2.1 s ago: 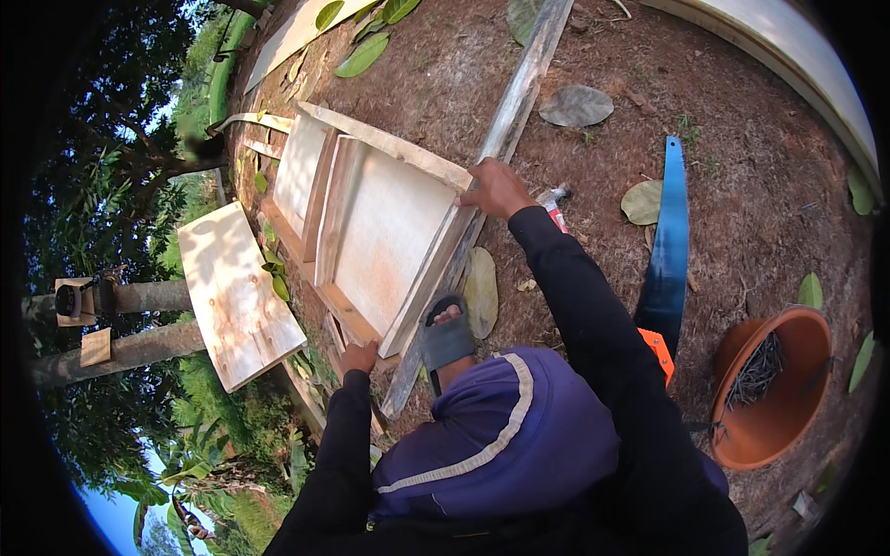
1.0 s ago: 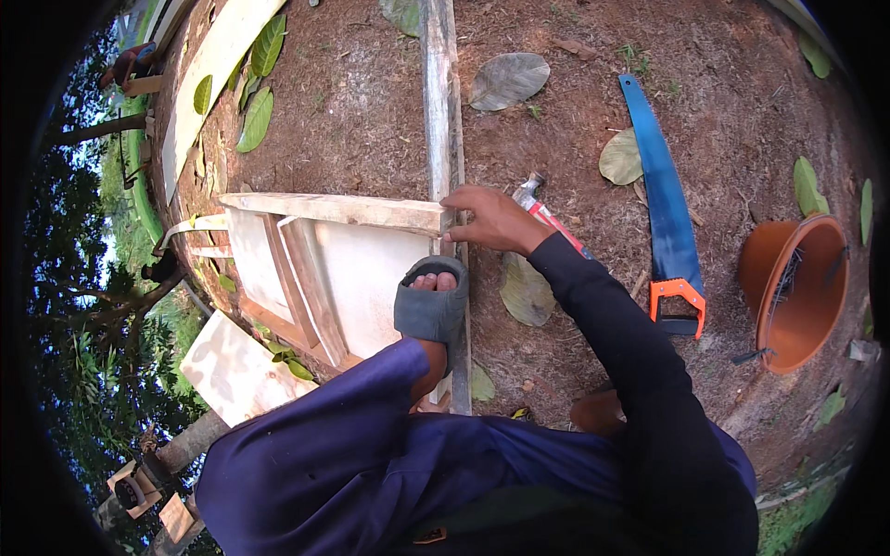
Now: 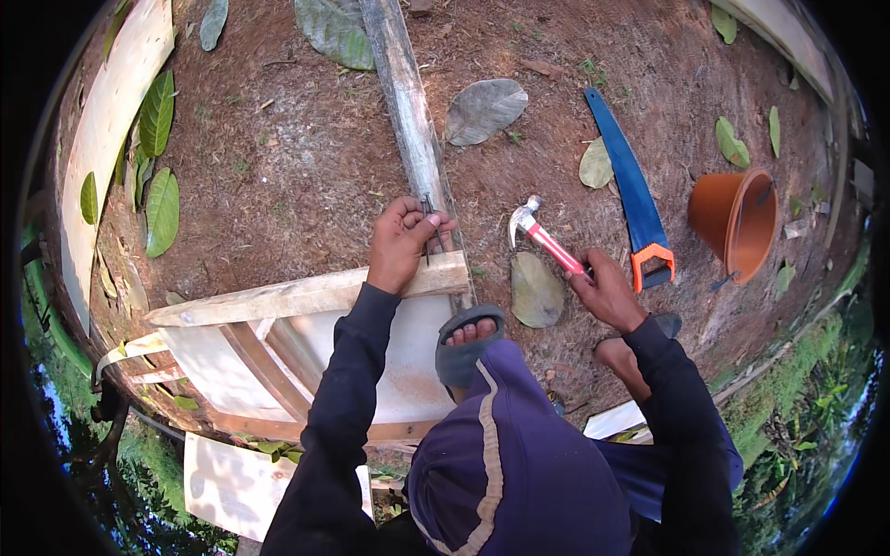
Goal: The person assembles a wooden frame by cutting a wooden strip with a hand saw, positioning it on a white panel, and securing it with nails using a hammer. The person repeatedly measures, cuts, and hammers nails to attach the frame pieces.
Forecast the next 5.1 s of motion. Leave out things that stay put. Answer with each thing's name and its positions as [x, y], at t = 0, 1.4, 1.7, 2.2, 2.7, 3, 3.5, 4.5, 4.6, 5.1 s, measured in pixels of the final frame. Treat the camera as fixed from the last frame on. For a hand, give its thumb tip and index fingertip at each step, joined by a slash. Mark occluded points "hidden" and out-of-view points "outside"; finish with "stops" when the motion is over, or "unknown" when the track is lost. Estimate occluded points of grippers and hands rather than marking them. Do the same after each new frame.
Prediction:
wooden frame with white panel: [299, 354] [299, 354] [299, 354] [299, 354] [299, 354] [299, 354] [304, 358] [315, 360] stops
red-handled claw hammer: [555, 249] [488, 167] [488, 176] [491, 158] [487, 135] [482, 168] [486, 139] [483, 82] [501, 19] [507, 7]
single steel nail: [431, 222] [450, 228] stops
small bunch of steel nails: [426, 211] [444, 213] [448, 214] [446, 215] [446, 215] [447, 218] [363, 237] stops
left hand: [437, 219]/[434, 213] [455, 226]/[459, 221] [456, 228]/[461, 222] [457, 229]/[460, 225] [455, 230]/[458, 229] [455, 230]/[459, 230] [359, 241]/[358, 230] stops
right hand: [572, 280]/[579, 262] [559, 212]/[547, 196] [557, 207]/[543, 188] [559, 184]/[547, 171] [555, 167]/[544, 152] [553, 203]/[545, 201] [556, 171]/[546, 151] [558, 122]/[552, 116] [556, 76]/[550, 72] [537, 48]/[533, 29]

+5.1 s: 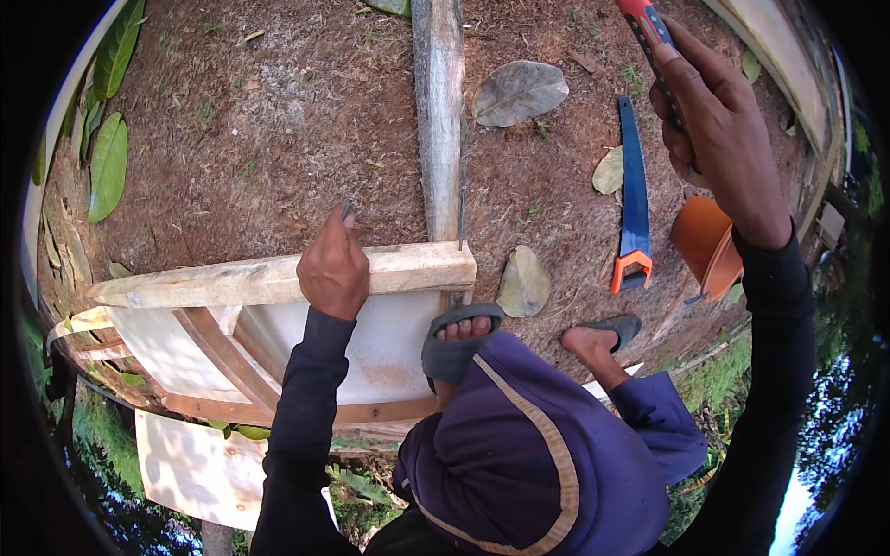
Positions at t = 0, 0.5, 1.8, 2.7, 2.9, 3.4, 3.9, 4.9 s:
wooden frame with white panel: [275, 342] [273, 344] [274, 351] [276, 352] [275, 349] [279, 348] [281, 355] [285, 363]
red-handled claw hammer: [644, 21] [621, 42] [746, 48] [699, 40] [560, 120] [549, 194] [573, 155] [758, 84]
right hand: [656, 77]/[637, 44] [647, 122]/[623, 98] [736, 22]/[706, 46] [677, 25]/[666, 58] [609, 161]/[624, 171] [611, 192]/[628, 211] [630, 199]/[643, 211] [760, 78]/[750, 89]

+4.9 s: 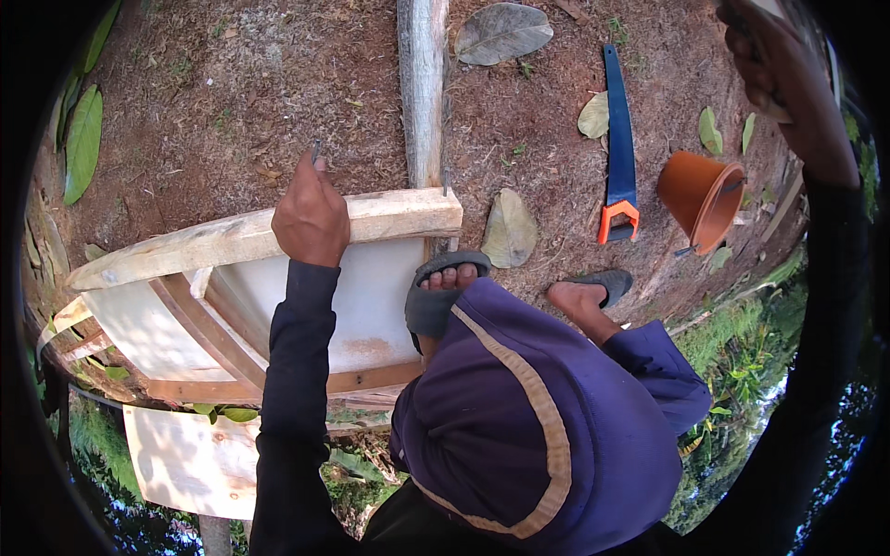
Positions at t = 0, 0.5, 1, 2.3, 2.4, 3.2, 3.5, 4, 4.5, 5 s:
wooden frame with white panel: [257, 313] [254, 304] [259, 308] [275, 295] [271, 294] [348, 332] [329, 346] [293, 300] [312, 282] [294, 271]
red-handled claw hammer: [744, 35] hidden hidden [557, 128] stops
left hand: [320, 161]/[311, 150] [321, 156]/[313, 145] [320, 159]/[311, 149] [318, 168]/[313, 172] [317, 166]/[311, 173] [398, 387]/[402, 393] [374, 386]/[380, 385] [367, 369]/[374, 379] [422, 335]/[434, 349] [324, 363]/[322, 367]

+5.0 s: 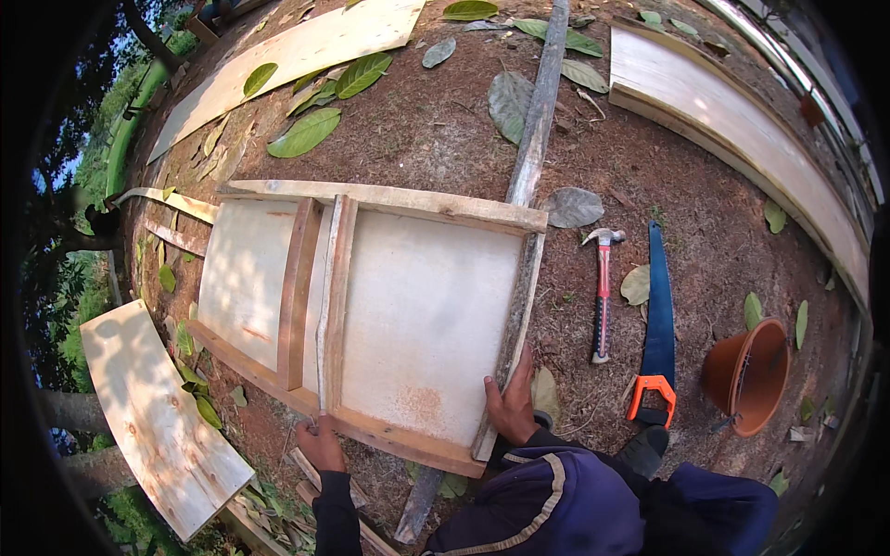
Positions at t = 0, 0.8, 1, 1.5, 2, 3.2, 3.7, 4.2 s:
wooden frame with white panel: [364, 313] [369, 274] [375, 268] [381, 241] [359, 245] [377, 337] [392, 323] [405, 327]
left hand: [320, 413]/[314, 419] [342, 383]/[332, 391] [342, 378]/[334, 386] [353, 342]/[347, 355] [340, 322]/[341, 322] [425, 439]/[440, 438] [447, 412]/[460, 416] [509, 348]/[511, 333]
right hand: [488, 381]/[526, 345] [488, 343]/[521, 313] [493, 336]/[526, 304] [503, 277]/[532, 242] [498, 276]/[533, 245] [547, 312]/[555, 283] [547, 232]/[547, 226] [502, 367]/[501, 354]

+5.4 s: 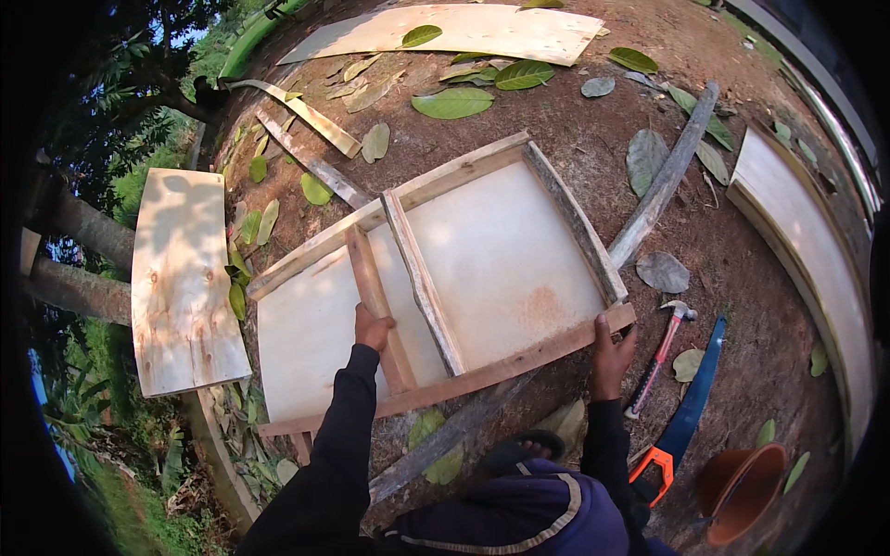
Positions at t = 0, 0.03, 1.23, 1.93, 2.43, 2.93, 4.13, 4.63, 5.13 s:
wooden frame with white panel: [431, 285] [426, 287] [434, 281] [444, 310] [493, 316] [442, 299] [447, 302] [466, 290] [466, 290]
small bunch of steel nails: hidden hidden hidden hidden [603, 298] hidden [766, 300] [732, 297] [638, 285]
left hand: [393, 319]/[368, 301] [386, 318]/[362, 299] [342, 378]/[329, 373] [382, 479]/[371, 465] [377, 474]/[362, 456] [388, 460]/[377, 446] [365, 428]/[355, 414] [375, 428]/[366, 416] [375, 384]/[371, 374]
right hand: [602, 318]/[617, 310] [598, 317]/[614, 308] [606, 311]/[619, 306] [611, 314]/[632, 309] [585, 290]/[623, 287] [586, 281]/[616, 275] [789, 317]/[792, 292] [763, 299]/[758, 281] [642, 276]/[628, 280]

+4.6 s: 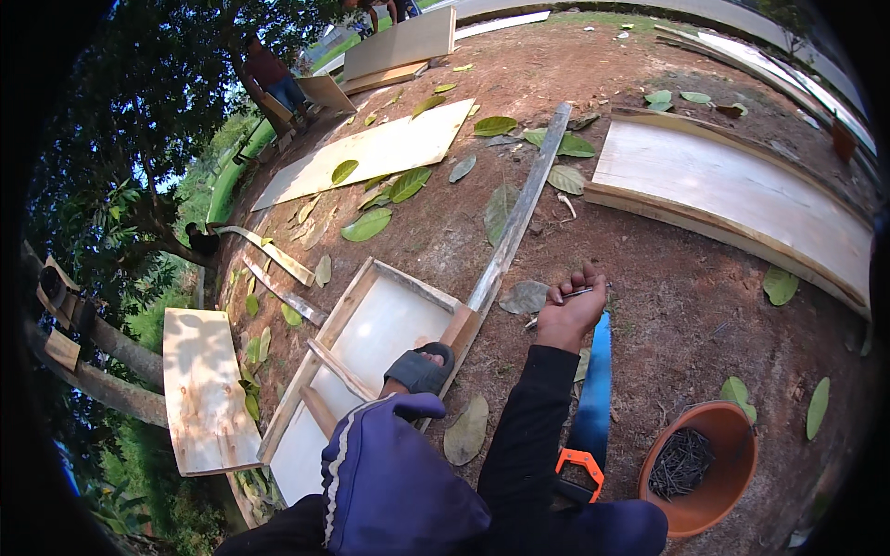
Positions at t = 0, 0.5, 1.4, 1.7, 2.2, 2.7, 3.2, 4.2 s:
wooden frame with white panel: [355, 361] [355, 361] [378, 313] [381, 307] [380, 307] [382, 305] [381, 310] [386, 324]
small bunch of steel nails: [574, 292] [519, 320] [481, 364] [480, 363] [483, 371] [478, 369] [481, 365] [500, 367]
left hand: [355, 484]/[348, 477] [344, 446]/[342, 440] [446, 334]/[452, 313] [448, 335]/[457, 315] [453, 339]/[460, 324] [449, 341]/[455, 324] [449, 336]/[456, 320] [452, 332]/[458, 316]
right hand: [601, 278]/[587, 265] [508, 311]/[501, 319] [466, 343]/[490, 347] [464, 340]/[479, 348] [467, 350]/[484, 352] [464, 348]/[483, 347] [468, 343]/[486, 346] [544, 408]/[563, 409]

